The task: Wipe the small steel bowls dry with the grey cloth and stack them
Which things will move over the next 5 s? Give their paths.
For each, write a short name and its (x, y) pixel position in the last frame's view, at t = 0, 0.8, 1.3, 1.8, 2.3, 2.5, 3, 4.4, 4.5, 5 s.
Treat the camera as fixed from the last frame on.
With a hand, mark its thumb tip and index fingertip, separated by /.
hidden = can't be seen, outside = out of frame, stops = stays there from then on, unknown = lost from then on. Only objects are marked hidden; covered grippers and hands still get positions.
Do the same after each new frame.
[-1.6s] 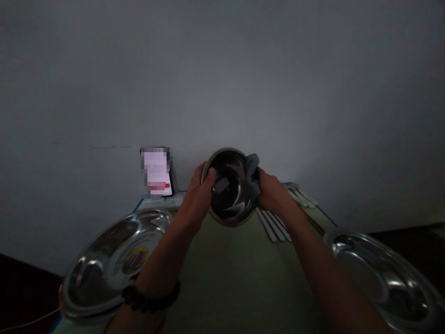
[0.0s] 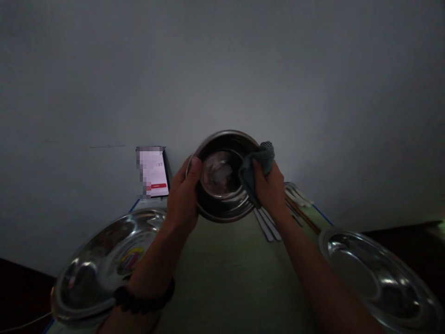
small steel bowl: (226, 176) (226, 200) (231, 196) (223, 198) (223, 197) (219, 193) (227, 193) (222, 188) stops
grey cloth: (255, 169) (236, 183) (244, 184) (240, 195) (237, 195) (236, 194) (246, 192) (240, 193) (236, 194) (238, 196)
left hand: (199, 159)/(208, 153) (218, 193)/(221, 179) (224, 192)/(223, 177) (206, 201)/(203, 191) (216, 210)/(212, 201) (216, 207)/(210, 198) (218, 208)/(217, 205) (216, 206)/(218, 211) (220, 208)/(221, 215) (211, 203)/(212, 201)
right hand: (253, 162)/(253, 163) (245, 186)/(241, 181) (246, 188)/(249, 184) (242, 191)/(243, 189) unknown

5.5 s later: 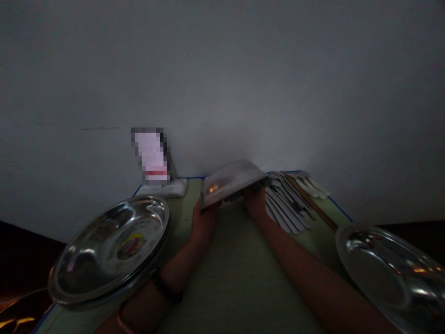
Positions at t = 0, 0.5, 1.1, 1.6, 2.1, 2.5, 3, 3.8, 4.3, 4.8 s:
small steel bowl: (232, 183) (224, 178) (227, 177) (228, 177) (232, 175) (232, 176) (224, 173) (224, 172) (218, 170) (225, 170)
left hand: (219, 197)/(217, 192) (216, 195)/(212, 189) (221, 197)/(218, 190) (212, 195)/(210, 186) (220, 196)/(215, 186) (224, 199)/(218, 190) (220, 193)/(214, 187) (219, 193)/(218, 189) (219, 196)/(217, 193) (217, 193)/(215, 189)

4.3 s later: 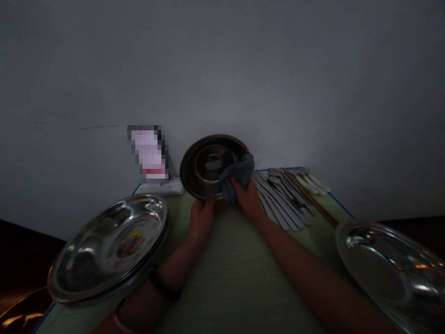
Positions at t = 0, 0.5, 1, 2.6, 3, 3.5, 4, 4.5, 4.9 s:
small steel bowl: (216, 168) (223, 168) (225, 171) (217, 170) (227, 173) (204, 171) (213, 169) (232, 177) (226, 169)
grey cloth: (237, 175) (244, 175) (244, 176) (236, 173) (238, 179) (238, 180) (237, 186) (240, 186) (240, 183)
left hand: (218, 193)/(216, 191) (215, 191)/(213, 187) (208, 189)/(209, 187) (221, 195)/(219, 189) (219, 194)/(216, 189) (206, 190)/(206, 185) (211, 190)/(211, 185) (225, 198)/(223, 196) (214, 189)/(218, 193)
right hand: (234, 176)/(236, 174) (241, 172)/(240, 171) (239, 174)/(239, 172) (238, 177)/(244, 171) (230, 180)/(244, 171) (251, 172)/(244, 171) (242, 177)/(233, 174) (238, 176)/(238, 176) (236, 176)/(241, 174)

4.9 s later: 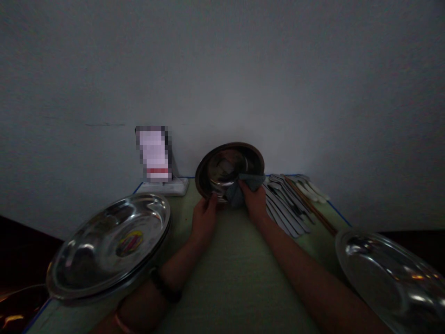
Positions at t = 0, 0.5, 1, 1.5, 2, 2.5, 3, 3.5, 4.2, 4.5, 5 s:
small steel bowl: (229, 173) (230, 178) (230, 176) (230, 173) (228, 172) (226, 172) (225, 171) (232, 174) (225, 173) (226, 175) (230, 195)
grey cloth: (243, 186) (243, 189) (245, 187) (244, 187) (242, 188) (241, 189) (242, 188) (245, 189) (243, 187) (260, 148) (225, 178)
left hand: (218, 191)/(221, 195) (216, 193)/(217, 192) (215, 193)/(213, 187) (218, 195)/(217, 190) (224, 197)/(223, 198) (223, 196)/(222, 198) (225, 197)/(222, 196) (217, 193)/(218, 190) (220, 194)/(223, 198) (220, 193)/(219, 189) (219, 196)/(216, 185)
right hand: (239, 180)/(244, 178) (242, 179)/(244, 177) (242, 179)/(243, 177) (241, 179)/(242, 177) (238, 181)/(238, 179) (236, 182)/(238, 178) (236, 182)/(237, 179) (239, 181)/(239, 178) (237, 180)/(238, 176) (257, 161)/(253, 151) (247, 176)/(223, 168)

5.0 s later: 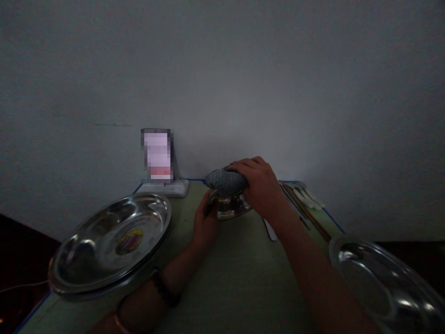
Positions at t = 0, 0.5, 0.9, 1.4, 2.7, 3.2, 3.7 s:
small steel bowl: (229, 198) (229, 192) (219, 187) (215, 185) (245, 198) (228, 192) (234, 200)
grey cloth: (226, 181) (241, 167) (236, 167) (239, 176) (221, 195) (229, 203) (227, 192)
left hand: (219, 198)/(217, 187) (220, 198)/(216, 190) (222, 206)/(221, 198) (220, 203)/(216, 195) (207, 191)/(230, 189) (207, 192)/(215, 191) (212, 192)/(218, 188)
right hand: (248, 179)/(225, 171) (250, 177)/(245, 169) (242, 174)/(246, 162) (241, 183)/(249, 184) (216, 192)/(214, 195) (224, 215)/(225, 214) (228, 194)/(224, 184)

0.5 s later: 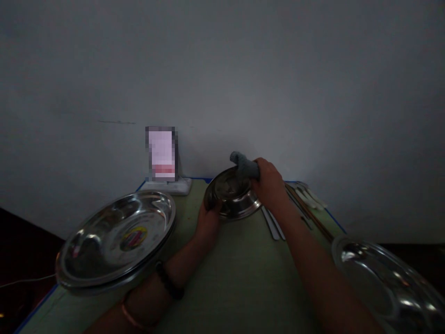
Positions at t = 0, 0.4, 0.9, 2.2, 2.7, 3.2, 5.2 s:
small steel bowl: (233, 192) (223, 187) (218, 184) (248, 198) (231, 192) (238, 199) (233, 194)
grey cloth: (245, 167) (240, 167) (243, 176) (225, 194) (232, 203) (230, 192) (233, 187)
left hand: (223, 198)/(219, 190) (225, 205)/(224, 198) (223, 202)/(220, 195) (211, 191)/(234, 189) (211, 191)/(218, 190) (216, 191)/(221, 187) (208, 191)/(214, 186)
right hand: (254, 178)/(249, 169) (245, 174)/(250, 162) (244, 183)/(252, 184) (220, 191)/(218, 194) (227, 215)/(228, 214) (231, 194)/(228, 184) (234, 198)/(233, 178)

